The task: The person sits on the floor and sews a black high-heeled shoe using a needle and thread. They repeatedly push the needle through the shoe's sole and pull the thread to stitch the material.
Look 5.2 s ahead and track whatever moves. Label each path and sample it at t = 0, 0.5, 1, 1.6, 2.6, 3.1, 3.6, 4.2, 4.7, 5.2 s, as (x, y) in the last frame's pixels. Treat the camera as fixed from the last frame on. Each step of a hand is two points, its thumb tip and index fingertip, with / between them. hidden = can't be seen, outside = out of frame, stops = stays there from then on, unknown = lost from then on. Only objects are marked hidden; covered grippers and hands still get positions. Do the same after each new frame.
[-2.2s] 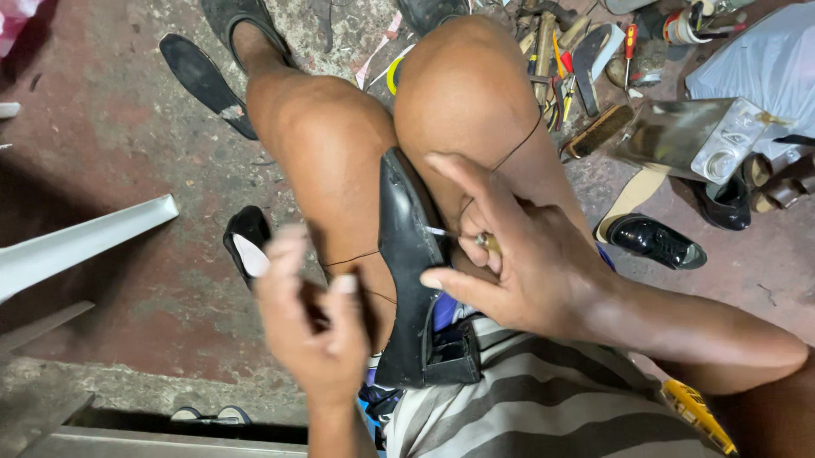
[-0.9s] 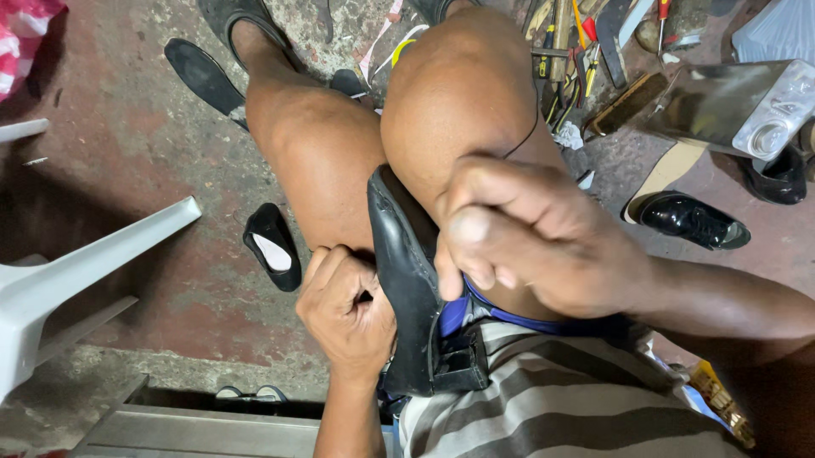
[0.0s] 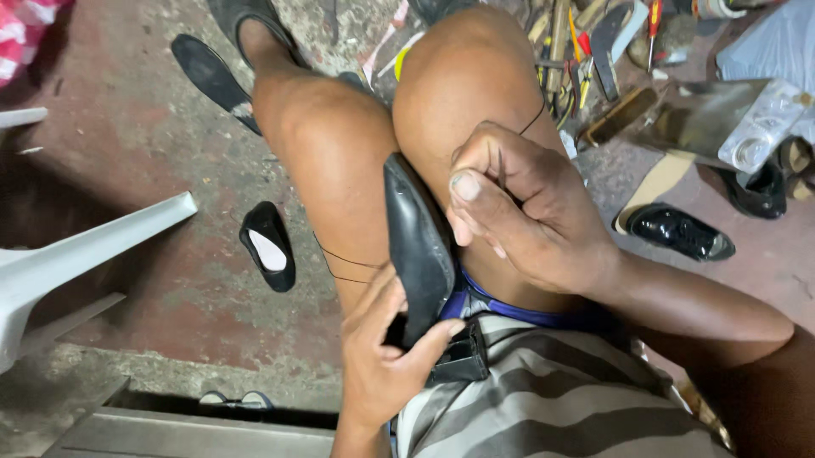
black high-heeled shoe: (424, 274) (401, 301) (409, 312) (415, 296) (421, 270) (419, 266) (416, 266) (414, 264) (410, 268) (413, 271)
wooden-handled stitching needle (awl): (500, 188) (593, 151) (411, 304) (433, 269) (438, 235) (443, 224) (434, 225) hidden hidden hidden
black thread: (531, 123) (500, 167) (344, 259) stops
left hand: (450, 324)/(420, 264) (377, 349)/(384, 277) (389, 358)/(405, 299) (418, 338)/(419, 285) (431, 317)/(415, 256) (429, 313)/(416, 242) (427, 310)/(416, 245) stops
right hand: (465, 179)/(468, 205) (597, 170)/(560, 146) (467, 318)/(426, 295) (483, 290)/(441, 261) (479, 237)/(449, 228) (475, 230)/(457, 224) (457, 233)/(457, 228) (453, 244)/(440, 227) (452, 242)/(444, 233) (449, 242)/(448, 229)

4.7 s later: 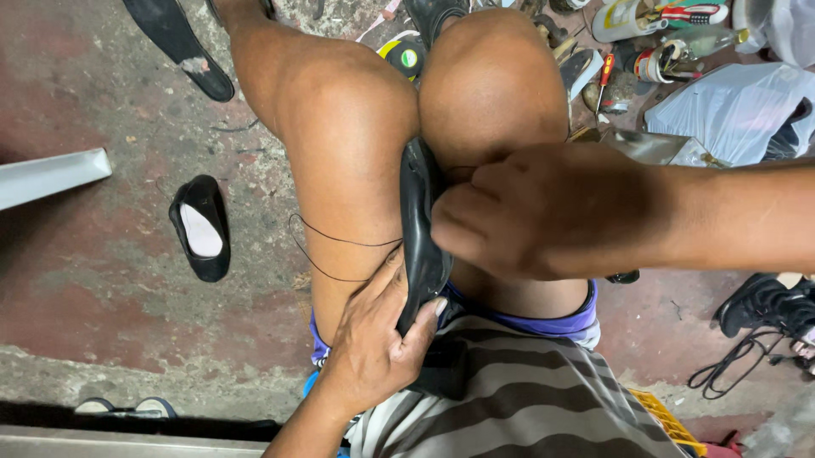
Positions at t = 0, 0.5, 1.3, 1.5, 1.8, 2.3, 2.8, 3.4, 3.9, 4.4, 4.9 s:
black high-heeled shoe: (424, 258) (427, 262) (450, 283) (489, 288) (453, 280) (427, 292) (402, 293) (432, 292) (450, 279) (458, 276) (454, 272)
wooden-handled stitching needle (awl): hidden hidden (526, 228) (558, 233) (558, 238) (593, 312) (578, 350) (533, 269) (526, 247) (525, 237) (505, 231)
black thread: (346, 242) (346, 242) (529, 155) (405, 266) (532, 153) (527, 172) (511, 182) (526, 177) (541, 172) (545, 167) (551, 158)
left hand: (434, 304)/(427, 238) (439, 309)/(431, 240) (391, 288)/(360, 244) (388, 289)/(381, 279) (380, 264)/(404, 261) (411, 267)/(421, 267) (395, 283)/(395, 262) (419, 271)/(426, 268) (440, 255)/(446, 247) (455, 248)/(455, 244) (443, 250)/(450, 229)
right hand: (482, 233)/(478, 223) (480, 233)/(480, 219) (537, 237)/(524, 225) (551, 240)/(535, 227) (562, 248)/(538, 235) (614, 345)/(544, 298) (578, 396)/(503, 313) (578, 282)/(537, 263) (588, 256)/(536, 241) (584, 242)/(529, 232) (549, 258)/(532, 231)

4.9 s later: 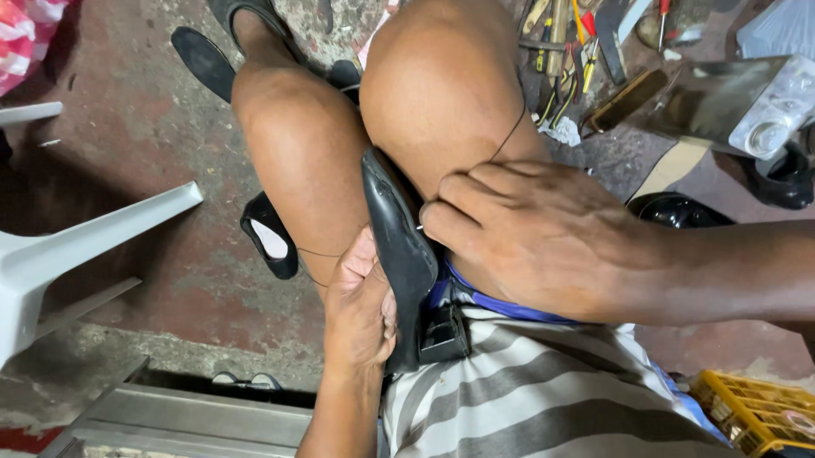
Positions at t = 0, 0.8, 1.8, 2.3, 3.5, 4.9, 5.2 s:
black high-heeled shoe: (407, 267) (399, 261) (404, 265) (394, 268) (374, 285) (388, 291) (390, 304)
wooden-handled stitching needle (awl): (424, 228) (489, 168) hidden hidden hidden (520, 177) (591, 140)
black thread: (507, 137) (453, 182) (472, 174) (420, 214) (333, 260) (456, 208) (491, 208)
left hand: (391, 247)/(404, 226) (356, 262)/(383, 230) (359, 253)/(353, 235) (360, 254)/(353, 288) (271, 283)/(279, 284) (372, 344)/(377, 261) (356, 363)/(369, 277)
right hand: (476, 250)/(452, 224) (495, 199)/(549, 156) (512, 284)/(531, 277) (430, 268)/(403, 224) (373, 210)/(347, 182) (503, 114)/(473, 127) (618, 71)/(584, 104)

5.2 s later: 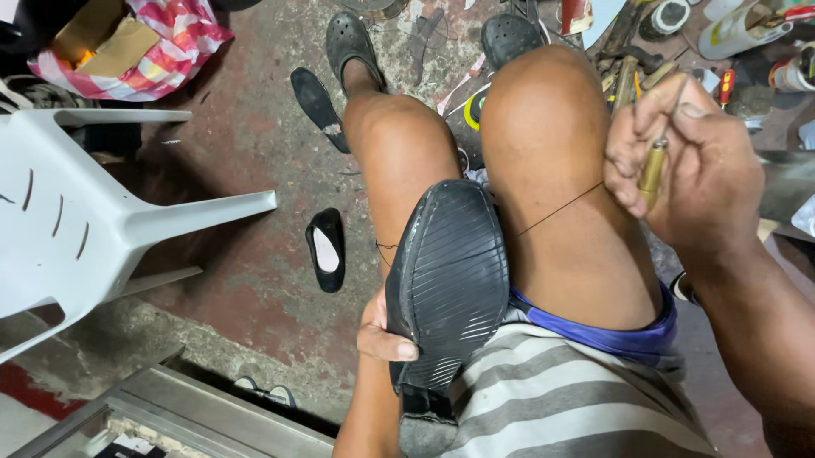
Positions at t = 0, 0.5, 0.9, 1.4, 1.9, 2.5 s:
black high-heeled shoe: (446, 299) (441, 302) (437, 307) (454, 279) (453, 266) (462, 255)
wooden-handled stitching needle (awl): (656, 159) (581, 246) (453, 274) (484, 236) (473, 219) (487, 222)
black thread: (560, 209) (564, 189) stops
left hand: (405, 348)/(432, 271) (404, 355)/(439, 292) (412, 354)/(440, 299) (455, 320)/(456, 260) (458, 306)/(459, 257) (461, 302)/(466, 249)
right hand: (683, 106)/(653, 128) (538, 251)/(524, 221) (484, 288)/(460, 267) (521, 259)/(492, 231) (506, 232)/(478, 212) (518, 232)/(497, 219)

